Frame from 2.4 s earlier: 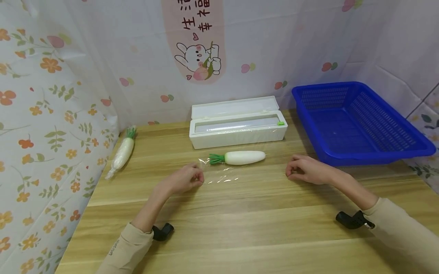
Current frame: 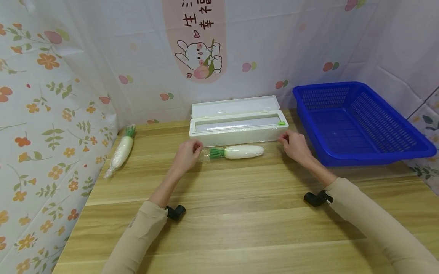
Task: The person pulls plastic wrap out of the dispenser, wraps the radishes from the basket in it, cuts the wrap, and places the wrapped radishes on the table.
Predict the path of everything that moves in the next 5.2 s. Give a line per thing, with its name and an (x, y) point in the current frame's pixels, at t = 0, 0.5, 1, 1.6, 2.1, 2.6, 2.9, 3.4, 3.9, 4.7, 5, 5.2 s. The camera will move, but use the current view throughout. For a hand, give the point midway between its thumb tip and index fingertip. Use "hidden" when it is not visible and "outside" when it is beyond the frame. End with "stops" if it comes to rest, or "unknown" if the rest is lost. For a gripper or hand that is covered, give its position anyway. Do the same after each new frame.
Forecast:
right hand: (283, 139) (280, 139) (280, 141) (280, 143) (281, 143) (281, 140) (281, 140) (276, 140) (274, 144) (274, 143) (281, 136) (291, 131)

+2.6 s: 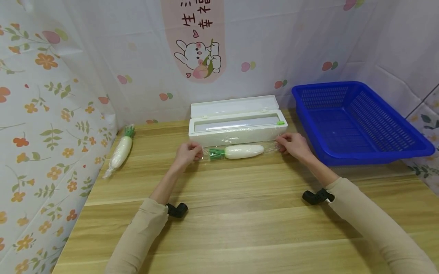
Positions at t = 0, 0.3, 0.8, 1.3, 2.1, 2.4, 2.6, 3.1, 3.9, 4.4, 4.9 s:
left hand: (203, 149) (203, 149) (204, 146) (209, 150) (207, 149) (204, 146) (201, 144) (215, 137) (243, 131) (261, 128) (278, 123)
right hand: (280, 139) (280, 140) (276, 139) (274, 144) (273, 142) (281, 136) (290, 131) (285, 120) (276, 123) stops

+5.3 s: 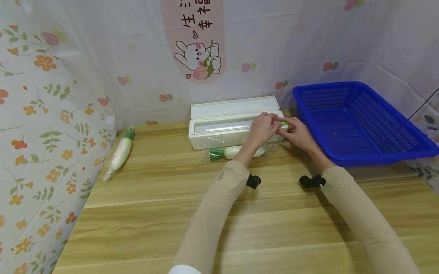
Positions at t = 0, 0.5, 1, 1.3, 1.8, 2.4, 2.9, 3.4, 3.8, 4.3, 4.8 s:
left hand: (282, 122) (285, 123) (284, 123) (282, 123) (269, 125) (245, 128) (227, 129) (208, 132) (202, 132) (197, 132) (194, 133)

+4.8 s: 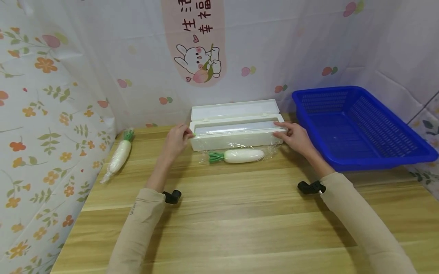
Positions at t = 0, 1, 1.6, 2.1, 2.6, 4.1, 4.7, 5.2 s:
white radish with green top: (237, 156) (237, 156) (237, 156) (237, 156) (237, 157) (239, 155) (240, 150) (243, 146)
sheet of clear plastic wrap: (239, 152) (242, 152) (242, 152) (241, 155) (240, 157) (240, 155) (243, 149) (246, 146)
left hand: (194, 136) (206, 136) (207, 144) (206, 153) (205, 161) (211, 159) (210, 154) (209, 151)
right hand: (276, 128) (279, 132) (280, 136) (281, 144) (280, 155) (273, 154) (278, 145) (286, 140)

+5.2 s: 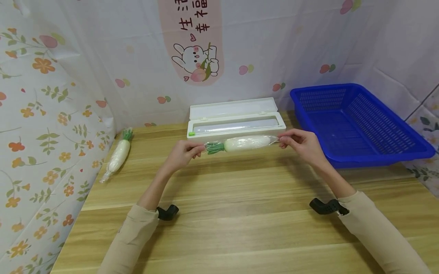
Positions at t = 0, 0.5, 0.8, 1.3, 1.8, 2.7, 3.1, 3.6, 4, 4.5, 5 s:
white radish with green top: (239, 144) (239, 140) (239, 141) (240, 141) (237, 139) (242, 144) (241, 137) (232, 135) (228, 138) (214, 140) (194, 145)
sheet of clear plastic wrap: (241, 144) (241, 140) (242, 141) (241, 141) (238, 139) (242, 144) (241, 137) (232, 135) (228, 138) (214, 140) (194, 145)
left hand: (207, 149) (205, 145) (205, 145) (200, 146) (201, 142) (207, 137) (216, 136) (233, 135) (230, 134) (215, 133) (196, 137)
right hand: (283, 138) (284, 135) (285, 134) (288, 137) (282, 139) (261, 149) (258, 147) (247, 147) (243, 150) (246, 147) (252, 148)

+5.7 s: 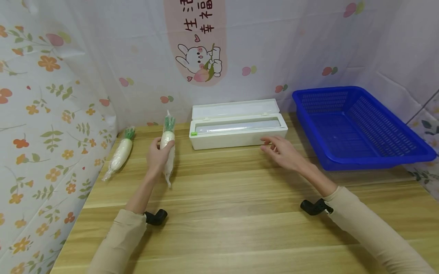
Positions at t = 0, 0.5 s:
white radish with green top: (168, 147) (153, 147)
sheet of clear plastic wrap: (168, 148) (153, 149)
left hand: (171, 139) (155, 143)

